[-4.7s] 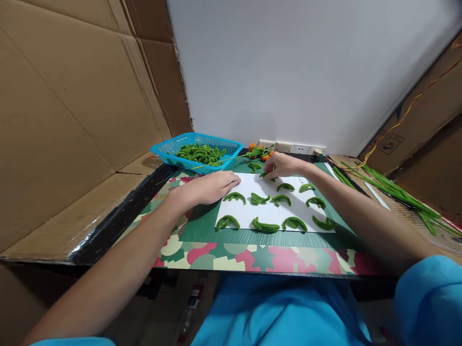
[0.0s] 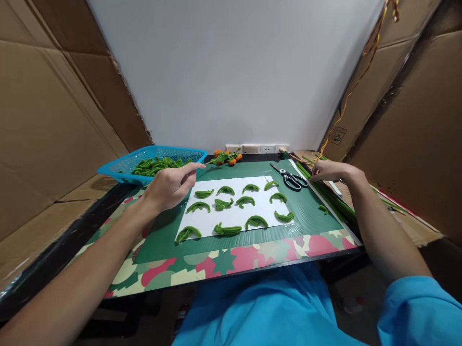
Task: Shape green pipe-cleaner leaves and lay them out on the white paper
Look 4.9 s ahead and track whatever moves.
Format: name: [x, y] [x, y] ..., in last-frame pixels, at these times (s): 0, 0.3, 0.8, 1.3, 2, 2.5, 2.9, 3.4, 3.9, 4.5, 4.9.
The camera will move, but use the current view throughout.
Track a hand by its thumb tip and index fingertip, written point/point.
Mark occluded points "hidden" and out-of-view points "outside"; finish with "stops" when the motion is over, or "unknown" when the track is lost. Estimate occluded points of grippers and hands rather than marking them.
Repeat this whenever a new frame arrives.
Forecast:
long green pipe cleaner: hidden hidden hidden hidden [287, 154] [261, 166] [253, 173] [245, 177] [223, 184] [214, 193] [211, 193]
left hand: [194, 175]/[203, 168] [190, 175]/[200, 169] [198, 184]/[210, 178] [201, 186]/[212, 185] [223, 184]/[230, 183] [219, 164]/[224, 168] [218, 166]/[219, 165] [213, 170]/[215, 174] [229, 186]/[226, 194] [205, 167]/[229, 174] [217, 171]/[217, 185]
right hand: [312, 181]/[316, 182] [313, 184]/[316, 185] [316, 174]/[323, 175] unknown

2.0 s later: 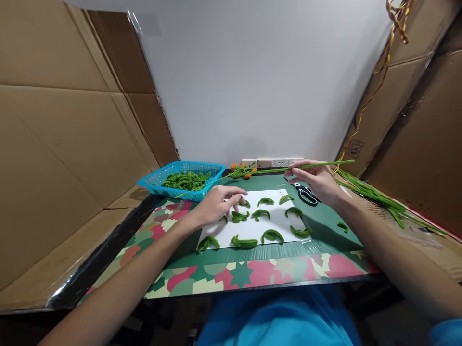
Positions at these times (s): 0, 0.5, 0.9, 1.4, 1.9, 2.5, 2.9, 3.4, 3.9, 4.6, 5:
long green pipe cleaner: [303, 167] [277, 178] [270, 185] [263, 189] [243, 195] [235, 203] [232, 203] [232, 200] [233, 189] [249, 202] [255, 200]
left hand: [242, 194]/[249, 194] [239, 177]/[243, 180] [238, 179]/[239, 177] [235, 182]/[235, 185] [249, 197]/[245, 205] [229, 180]/[248, 186] [238, 184]/[237, 196] [234, 186]/[234, 191] [235, 182]/[230, 199] [249, 201]/[241, 216] [246, 197]/[246, 208]
right hand: [293, 171]/[290, 169] [288, 175]/[285, 176] [283, 177]/[283, 181] [285, 177]/[287, 181] [269, 197]/[260, 196] [263, 205]/[258, 209] [263, 207]/[259, 208] [265, 206]/[259, 201] [265, 207]/[259, 196] [267, 208]/[262, 202] [266, 208]/[264, 202]

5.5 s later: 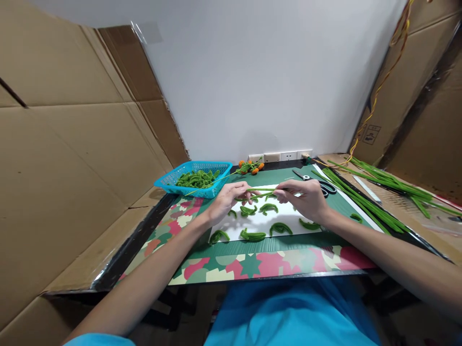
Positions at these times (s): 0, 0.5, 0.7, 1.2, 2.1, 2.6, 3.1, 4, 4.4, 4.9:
long green pipe cleaner: [256, 191] [255, 192] [241, 196] [230, 199] [241, 175] [249, 183] [251, 184] [254, 188] [265, 199] [252, 214]
left hand: [248, 187]/[250, 198] [250, 189]/[248, 202] [246, 182]/[244, 199] [206, 169]/[237, 186] [227, 174]/[235, 167] [244, 181]/[238, 178] [244, 180]/[238, 178] [244, 182]/[245, 180] [264, 205]/[270, 199] [265, 198]/[271, 199]
right hand: [275, 192]/[276, 195] [274, 194]/[278, 196] [274, 194]/[278, 197] [273, 197]/[277, 199] [271, 194]/[273, 200] [272, 199]/[266, 190] [279, 195]/[274, 193] [280, 191]/[276, 193] [274, 201]/[269, 204] [272, 198]/[270, 198]

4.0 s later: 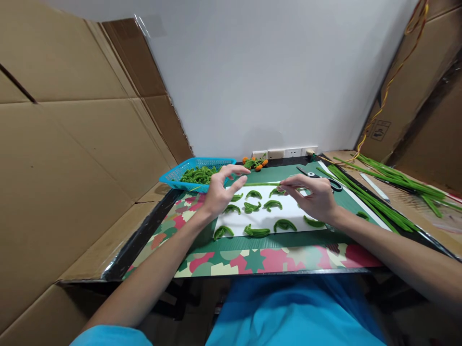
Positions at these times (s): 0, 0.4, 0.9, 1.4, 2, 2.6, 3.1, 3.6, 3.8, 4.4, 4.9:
long green pipe cleaner: [258, 184] [269, 195] [257, 209] [255, 212] [253, 213] [255, 214] [255, 217] [254, 219] [255, 216] [261, 212] [265, 197]
left hand: [249, 178]/[250, 176] [269, 201]/[275, 195] [270, 194]/[276, 195] [272, 201]/[279, 200] [274, 202]/[272, 211] [274, 204]/[277, 210] [275, 207]/[273, 220] [275, 206]/[272, 220] [274, 205]/[270, 219] [275, 202]/[272, 216] [270, 192]/[258, 208]
right hand: [285, 187]/[281, 189] [279, 197]/[274, 200] [277, 195]/[275, 194] [276, 195]/[276, 194] [275, 195]/[279, 199] [275, 199]/[284, 214] [276, 197]/[283, 214] [275, 198]/[286, 214] [275, 196]/[288, 214] [278, 192]/[288, 212] [283, 185]/[291, 206]

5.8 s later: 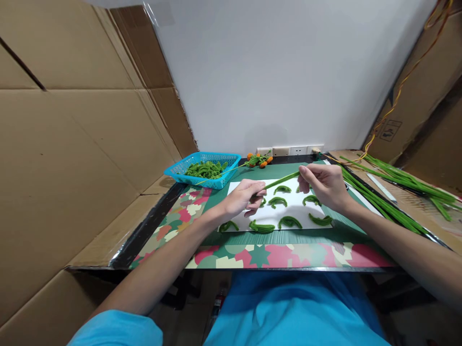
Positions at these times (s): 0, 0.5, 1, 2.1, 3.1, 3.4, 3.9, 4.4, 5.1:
long green pipe cleaner: [278, 182] [281, 178] [281, 178] [279, 175] [282, 173] [282, 170] [278, 168] [281, 175] [291, 170]
left hand: [271, 182]/[257, 196] [269, 180]/[254, 194] [268, 181]/[253, 194] [263, 175]/[248, 189] [264, 173]/[254, 190] [267, 175]/[262, 186] [258, 169]/[258, 175] [266, 179]/[267, 179] [270, 173]/[267, 175]
right hand: [299, 168]/[303, 188] [304, 164]/[306, 183] [304, 164]/[306, 183] [305, 164]/[304, 182] [306, 161]/[306, 179] [307, 162]/[305, 179] [300, 168]/[299, 174] [294, 177]/[293, 180] [294, 174]/[294, 176]

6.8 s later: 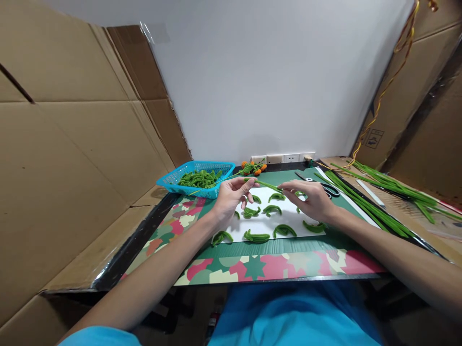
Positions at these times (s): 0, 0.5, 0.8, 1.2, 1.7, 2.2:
left hand: [257, 180]/[257, 182] [258, 181]/[258, 186] [258, 183]/[258, 186] [258, 183]/[258, 187] [263, 188]/[263, 193] [258, 181]/[257, 189]
right hand: [286, 191]/[279, 191] [289, 191]/[279, 190] [286, 196]/[278, 194] [279, 202]/[279, 195] [290, 184]/[284, 184] [288, 186]/[283, 186]

